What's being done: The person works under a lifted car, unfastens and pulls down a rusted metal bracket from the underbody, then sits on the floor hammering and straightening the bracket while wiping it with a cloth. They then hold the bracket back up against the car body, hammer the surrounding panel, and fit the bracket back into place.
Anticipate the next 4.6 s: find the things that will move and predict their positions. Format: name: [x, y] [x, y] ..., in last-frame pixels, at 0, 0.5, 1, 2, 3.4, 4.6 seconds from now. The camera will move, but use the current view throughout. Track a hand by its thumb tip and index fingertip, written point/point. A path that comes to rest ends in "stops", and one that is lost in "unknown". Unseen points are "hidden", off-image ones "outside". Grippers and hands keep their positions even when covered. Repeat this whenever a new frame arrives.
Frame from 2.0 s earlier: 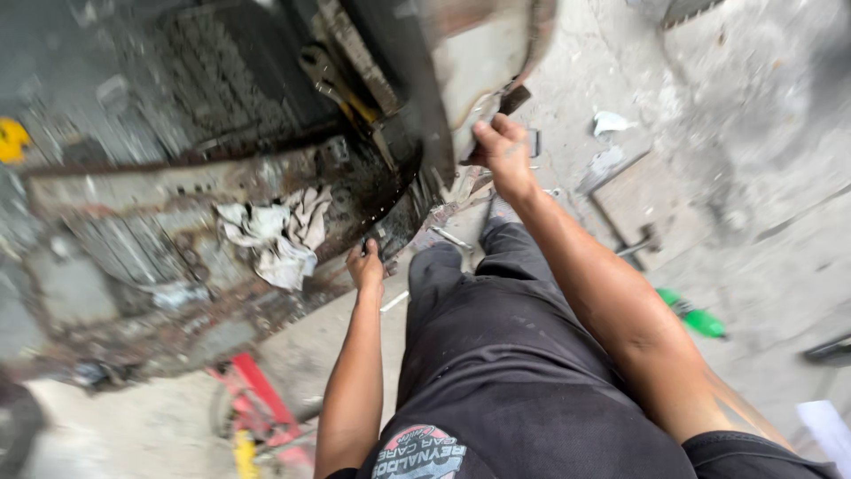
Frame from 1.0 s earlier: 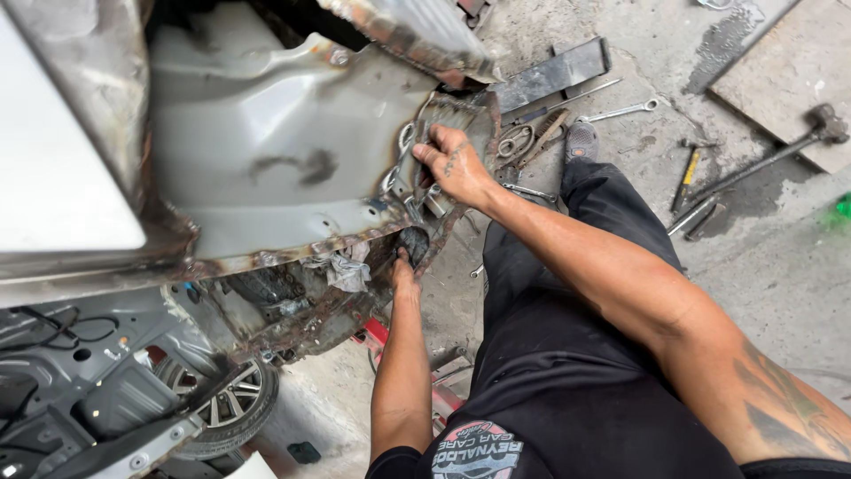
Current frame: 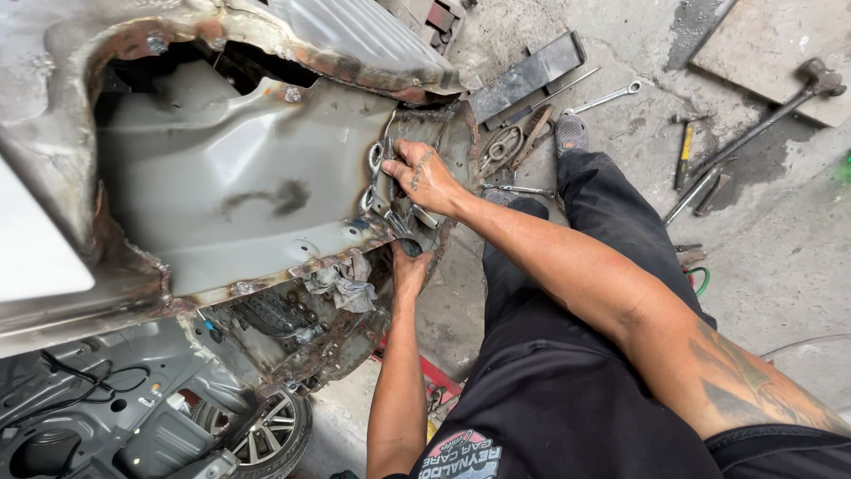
dark sheet-metal bracket: [423, 200] [426, 195] [426, 206] [416, 193] [424, 194] [415, 174]
left hand: [429, 248]/[404, 225] [430, 232]/[428, 243] [432, 231]/[429, 242] [414, 241]/[407, 242] [412, 214]/[406, 199] [444, 200]/[405, 194]
right hand: [386, 163]/[398, 167] [384, 168]/[398, 172] [390, 169]/[398, 174] [417, 128]/[421, 132] [396, 160]/[400, 166] [418, 86]/[424, 89]

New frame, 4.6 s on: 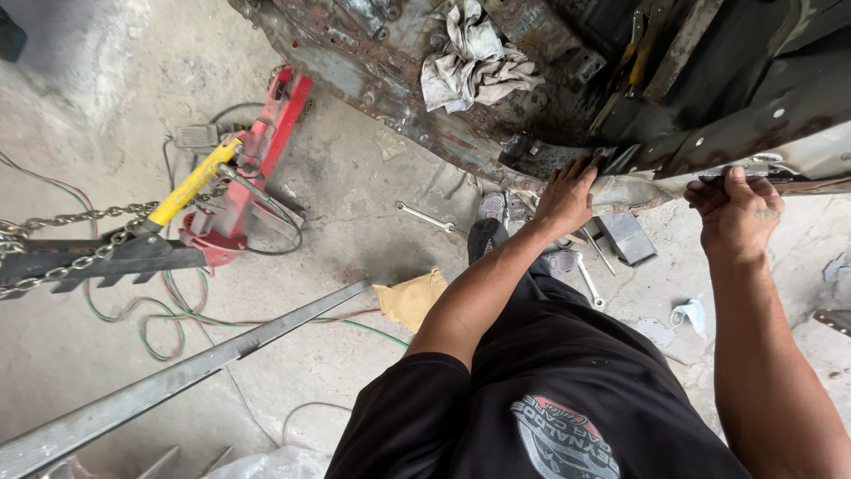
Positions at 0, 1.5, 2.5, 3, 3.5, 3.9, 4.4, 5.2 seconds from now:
dark sheet-metal bracket: [625, 160] [613, 222] [617, 138] hidden hidden hidden hidden hidden
crumpled grey rag: [472, 64] [472, 64] [480, 71] [494, 33] outside stops
left hand: [591, 191]/[602, 149] [535, 196]/[534, 200] [503, 131]/[499, 131] [531, 62]/[511, 48] [526, 3]/outside [387, 10]/[343, 13] unknown
right hand: [739, 166]/[731, 172] [610, 218]/[605, 216] [666, 83]/[677, 98] unknown

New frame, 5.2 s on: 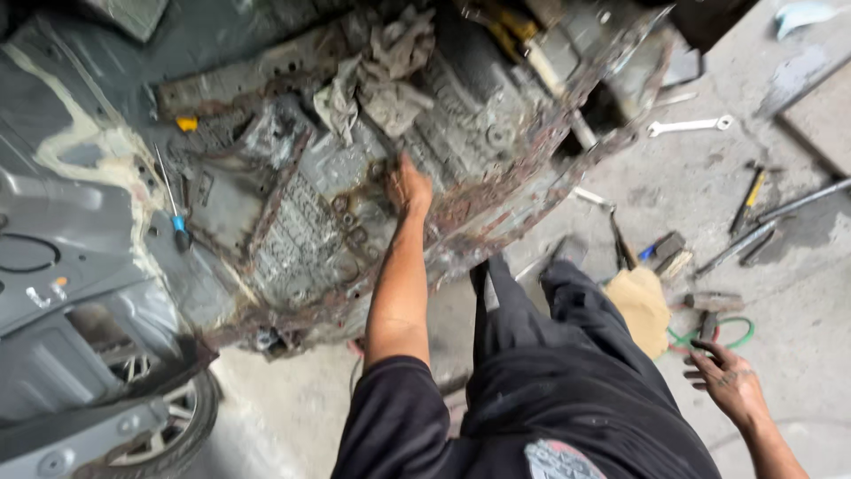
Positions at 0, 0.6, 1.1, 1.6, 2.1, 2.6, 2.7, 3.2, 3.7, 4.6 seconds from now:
left hand: [422, 173]/[405, 147] [412, 125]/[416, 94] [385, 140]/[386, 116] [492, 170]/[483, 140] [484, 175]/[477, 144] [486, 168]/[479, 137] [489, 168]/[483, 136] [393, 174]/[380, 149] [392, 217]/[373, 194] [487, 191]/[454, 149]
right hand: [691, 347]/[687, 338] [595, 369]/[596, 360] [572, 396]/[574, 386] [584, 404]/[584, 395] [559, 363]/[558, 355] [537, 408]/[543, 399] [534, 413]/[539, 403] [532, 406]/[536, 395] [555, 412]/[559, 402] [606, 402]/[607, 392]

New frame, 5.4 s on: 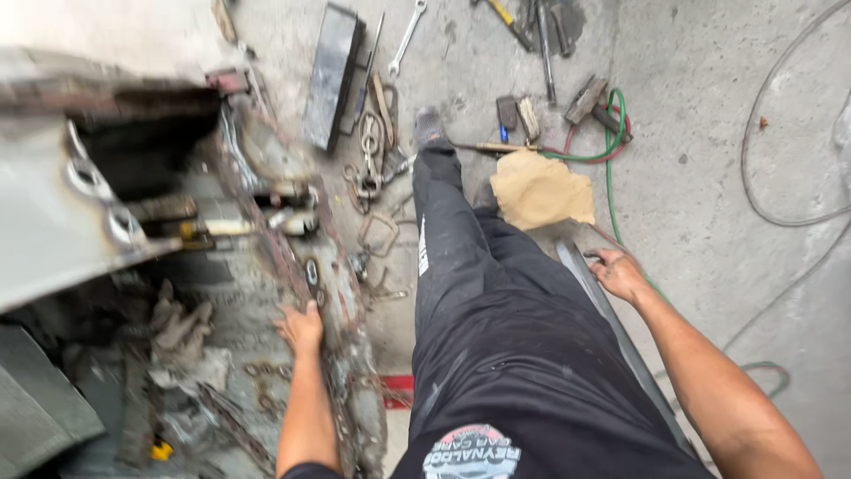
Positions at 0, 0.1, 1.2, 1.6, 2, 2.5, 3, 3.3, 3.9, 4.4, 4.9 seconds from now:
short-handled sledgehammer: [592, 106] [592, 106] [581, 103] [576, 101] [564, 139] [536, 231] [423, 234] [333, 221] [328, 212] [296, 188] [380, 206]
worn wooden block: [529, 118] [529, 118] [535, 134] [489, 90] [388, 191] [277, 266] [306, 222] [313, 219] [307, 256] [325, 232] [321, 247]
left hand: [317, 295]/[273, 298] [341, 275]/[309, 264] [533, 125]/[546, 117] [487, 97]/[474, 79] [397, 208]/[372, 199] [293, 280]/[267, 286] [322, 247]/[296, 248] [330, 243]/[299, 246] [321, 273]/[297, 279] [340, 256]/[312, 262] [336, 272]/[307, 276]
right hand: [587, 263]/[581, 249] [594, 246]/[589, 235] unknown

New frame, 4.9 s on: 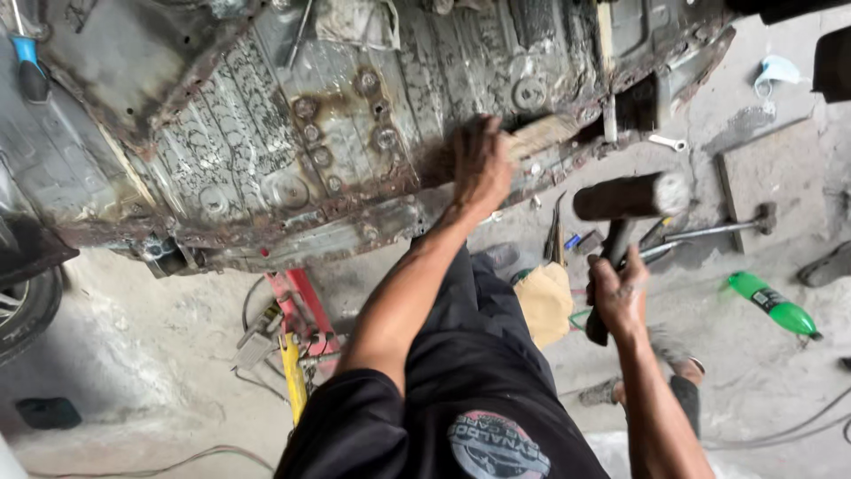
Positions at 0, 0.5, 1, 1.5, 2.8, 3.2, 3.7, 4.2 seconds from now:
short-handled sledgehammer: [625, 213] [543, 298] [532, 336] [542, 358] [565, 187] [558, 246] [543, 188] [664, 249]
worn wooden block: [535, 137] [472, 148] [444, 134] [447, 128] [452, 125] [455, 120] [450, 114] [443, 109]
left hand: [511, 163]/[501, 128] [456, 176]/[436, 150] [431, 161]/[412, 133] [436, 157]/[417, 130] [440, 149]/[422, 120] [444, 151]/[421, 123] [441, 145]/[417, 119] [435, 139]/[410, 113]
right hand: [594, 256]/[602, 254] [532, 337]/[538, 335] [516, 375]/[523, 364] [526, 386]/[526, 387] [538, 234]/[547, 239] [523, 287]/[532, 283] [520, 228]/[527, 219] [581, 277]/[591, 272]

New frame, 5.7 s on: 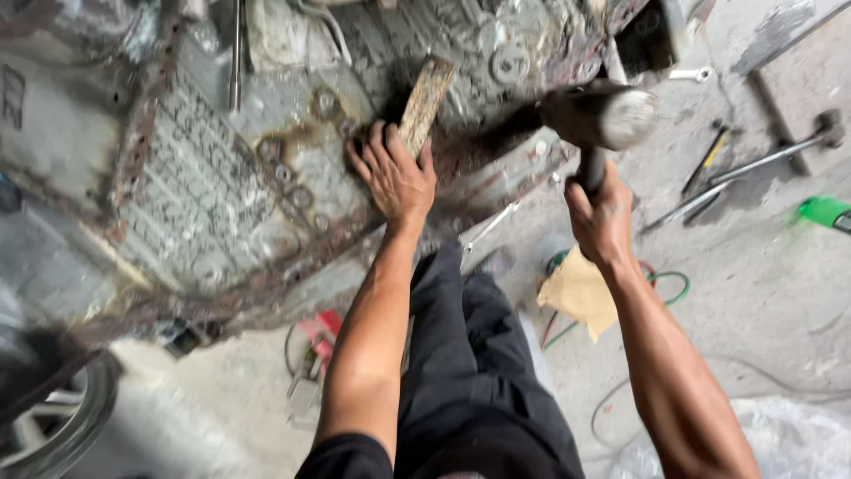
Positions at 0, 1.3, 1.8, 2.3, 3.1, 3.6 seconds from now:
short-handled sledgehammer: [597, 129] [560, 98] [597, 113] [533, 277] [473, 331] [488, 329]
worn wooden block: [424, 104] [425, 99] [418, 99] [371, 92] [438, 57] [451, 54]
left hand: [427, 138]/[388, 120] [429, 137]/[392, 121] [425, 135]/[387, 117] [390, 125]/[344, 109] [435, 109]/[407, 71] [452, 96]/[425, 62]
right hand: [577, 183]/[583, 182] [558, 162]/[566, 152] [576, 177]/[587, 178] [509, 307]/[509, 321] [451, 350]/[448, 360] [466, 350]/[467, 358]

